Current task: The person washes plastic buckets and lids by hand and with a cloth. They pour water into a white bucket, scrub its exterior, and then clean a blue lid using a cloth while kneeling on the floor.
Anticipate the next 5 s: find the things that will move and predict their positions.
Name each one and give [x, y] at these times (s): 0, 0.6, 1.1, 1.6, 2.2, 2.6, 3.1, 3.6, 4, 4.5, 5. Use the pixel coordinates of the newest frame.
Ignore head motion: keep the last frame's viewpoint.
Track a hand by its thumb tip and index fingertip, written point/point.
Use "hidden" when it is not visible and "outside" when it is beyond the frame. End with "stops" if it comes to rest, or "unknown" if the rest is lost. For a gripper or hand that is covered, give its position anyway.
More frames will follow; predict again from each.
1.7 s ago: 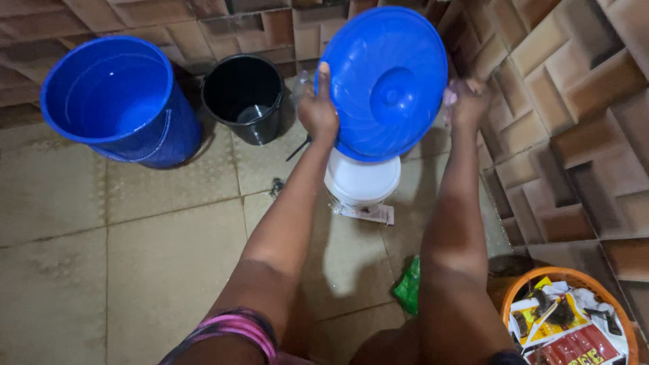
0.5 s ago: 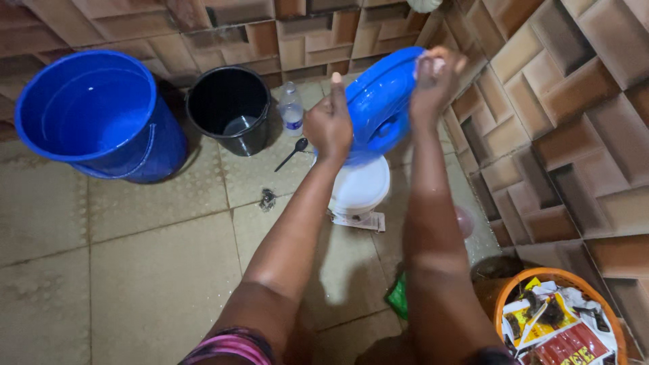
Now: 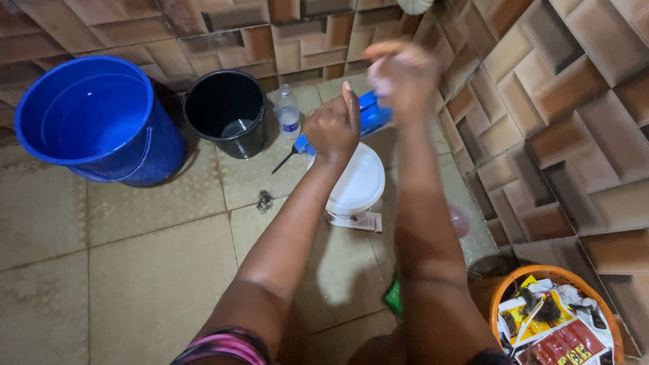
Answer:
round blue plastic lid: [357, 120] [344, 115] [343, 114] [365, 116] [333, 120] [364, 108] [350, 107] [353, 111] [351, 107] [361, 120] [361, 108]
small pink cloth: [379, 77] [363, 92] [356, 93] [400, 84] [371, 93] [452, 78] [427, 71] [409, 70] [347, 84] [393, 89] [437, 78]
left hand: [347, 89]/[346, 108] [339, 80]/[337, 100] [326, 71]/[322, 103] [350, 78]/[347, 98] [335, 72]/[329, 101] [317, 65]/[318, 101] [327, 65]/[322, 98] [318, 66]/[319, 102] [327, 66]/[326, 87] [341, 78]/[338, 104] [324, 66]/[323, 100]
right hand: [385, 66]/[379, 56] [360, 82]/[373, 84] [354, 83]/[359, 81] [390, 76]/[394, 75] [364, 83]/[371, 83] [437, 65]/[430, 67] [405, 62]/[401, 63] [400, 65]/[397, 64] [338, 79]/[349, 75] [384, 79]/[390, 80] [418, 69]/[416, 71]

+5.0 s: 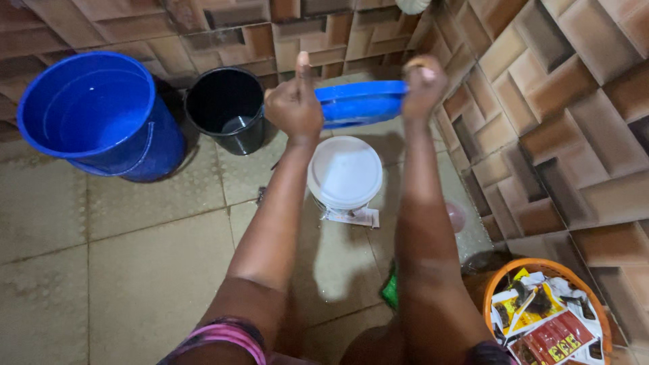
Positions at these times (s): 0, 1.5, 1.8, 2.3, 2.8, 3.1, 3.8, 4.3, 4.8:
round blue plastic lid: [350, 104] [337, 102] [350, 104] [352, 99] [343, 89] [357, 100] [371, 106] [365, 83] [350, 72]
small pink cloth: [426, 74] [377, 64] [429, 73] [438, 72] [415, 59] [425, 72] [441, 71] [424, 49] [406, 26]
left hand: [312, 63]/[312, 98] [290, 65]/[299, 103] [304, 60]/[305, 88] [283, 54]/[289, 95] [275, 51]/[284, 91] [314, 57]/[311, 86] [347, 83]/[326, 95] [332, 66]/[311, 84] [349, 68]/[319, 86]
right hand: [406, 65]/[404, 68] [378, 59]/[375, 55] [411, 63]/[412, 63] [426, 56]/[421, 60] [409, 51]/[405, 50] [415, 61]/[413, 59] [430, 60]/[428, 64] [443, 70]/[436, 68] [391, 43]/[393, 38]

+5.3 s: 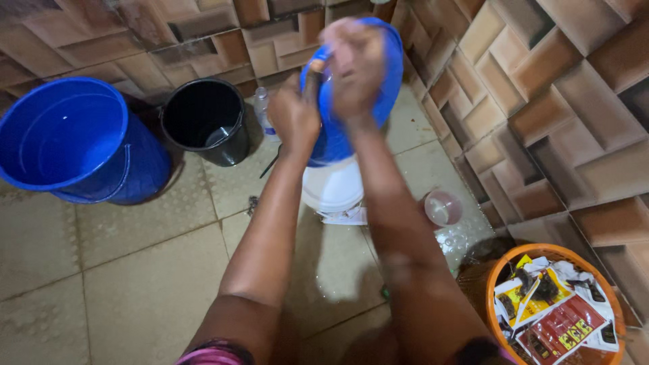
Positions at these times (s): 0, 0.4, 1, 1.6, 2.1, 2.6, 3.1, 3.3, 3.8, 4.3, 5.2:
round blue plastic lid: [352, 91] [356, 94] [361, 105] [353, 112] [358, 106] [334, 72] [336, 79] [299, 48] [311, 60] [312, 69] [337, 114]
small pink cloth: [340, 41] [395, 22] [375, 45] [340, 48] [390, 34] [405, 52] [404, 32] [374, 68] [386, 61] [323, 106] [370, 99]
left hand: [313, 64]/[306, 79] [325, 68]/[317, 95] [306, 74]/[311, 95] [309, 86]/[307, 119] [314, 80]/[321, 106] [274, 73]/[293, 94] [265, 73]/[290, 85] [226, 78]/[253, 61] [236, 77]/[259, 63] [255, 67]/[278, 69] [303, 85]/[315, 98]
right hand: [335, 49]/[340, 39] [373, 24]/[384, 16] [341, 54]/[346, 38] [328, 49]/[329, 45] [383, 24]/[380, 28] [413, 37]/[416, 38] [405, 21]/[409, 25] [383, 59]/[384, 67] [389, 55]/[397, 57] [333, 92]/[338, 84] [370, 76]/[379, 81]

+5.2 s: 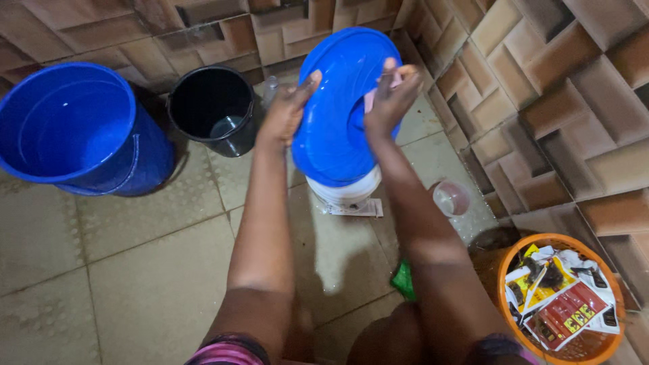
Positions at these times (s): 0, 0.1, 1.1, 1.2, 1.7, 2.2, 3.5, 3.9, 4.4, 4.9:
round blue plastic lid: [348, 106] [350, 91] [311, 73] [307, 70] [327, 68] [335, 78] [340, 100] [336, 74] [351, 91] [352, 112]
small pink cloth: [379, 91] [354, 89] [337, 97] [328, 135] [340, 105] [351, 97] [359, 63] [381, 57] [324, 87] [371, 63]
left hand: [314, 75]/[325, 90] [311, 70]/[323, 84] [281, 64]/[294, 66] [278, 65]/[292, 68] [310, 69]/[320, 70] [333, 81]/[335, 82] [321, 86]/[325, 69] [310, 82]/[317, 69] [321, 93]/[323, 87] [340, 89]/[341, 107]
right hand: [381, 68]/[389, 74] [357, 71]/[368, 70] [336, 102]/[327, 91] [329, 99]/[321, 90] [344, 90]/[343, 68] [349, 84]/[344, 81] [355, 78]/[352, 70] [379, 60]/[378, 57] [325, 86]/[332, 78] [359, 72]/[358, 70]

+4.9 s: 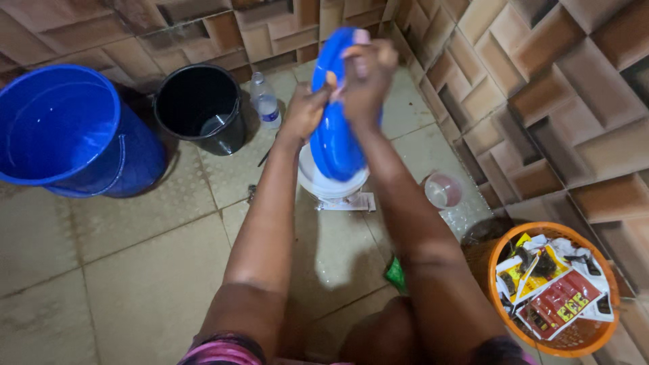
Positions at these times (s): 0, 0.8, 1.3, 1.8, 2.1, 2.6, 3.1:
round blue plastic lid: [342, 104] [329, 112] [337, 102] [285, 47] [286, 70] [254, 80] [294, 89]
small pink cloth: [356, 53] [341, 68] [386, 57] [312, 79] [256, 96] [337, 104] [353, 160]
left hand: [328, 81]/[331, 99] [315, 105]/[321, 100] [299, 127]/[323, 83] [288, 69]/[295, 66] [233, 56]/[261, 62] [182, 58]/[197, 53] [222, 89]/[247, 81]
right hand: [346, 62]/[345, 61] [342, 63]/[345, 61] [392, 44]/[387, 54] [292, 80]/[299, 84] [276, 123]/[260, 104] [346, 111]/[338, 105] [366, 76]/[354, 86]

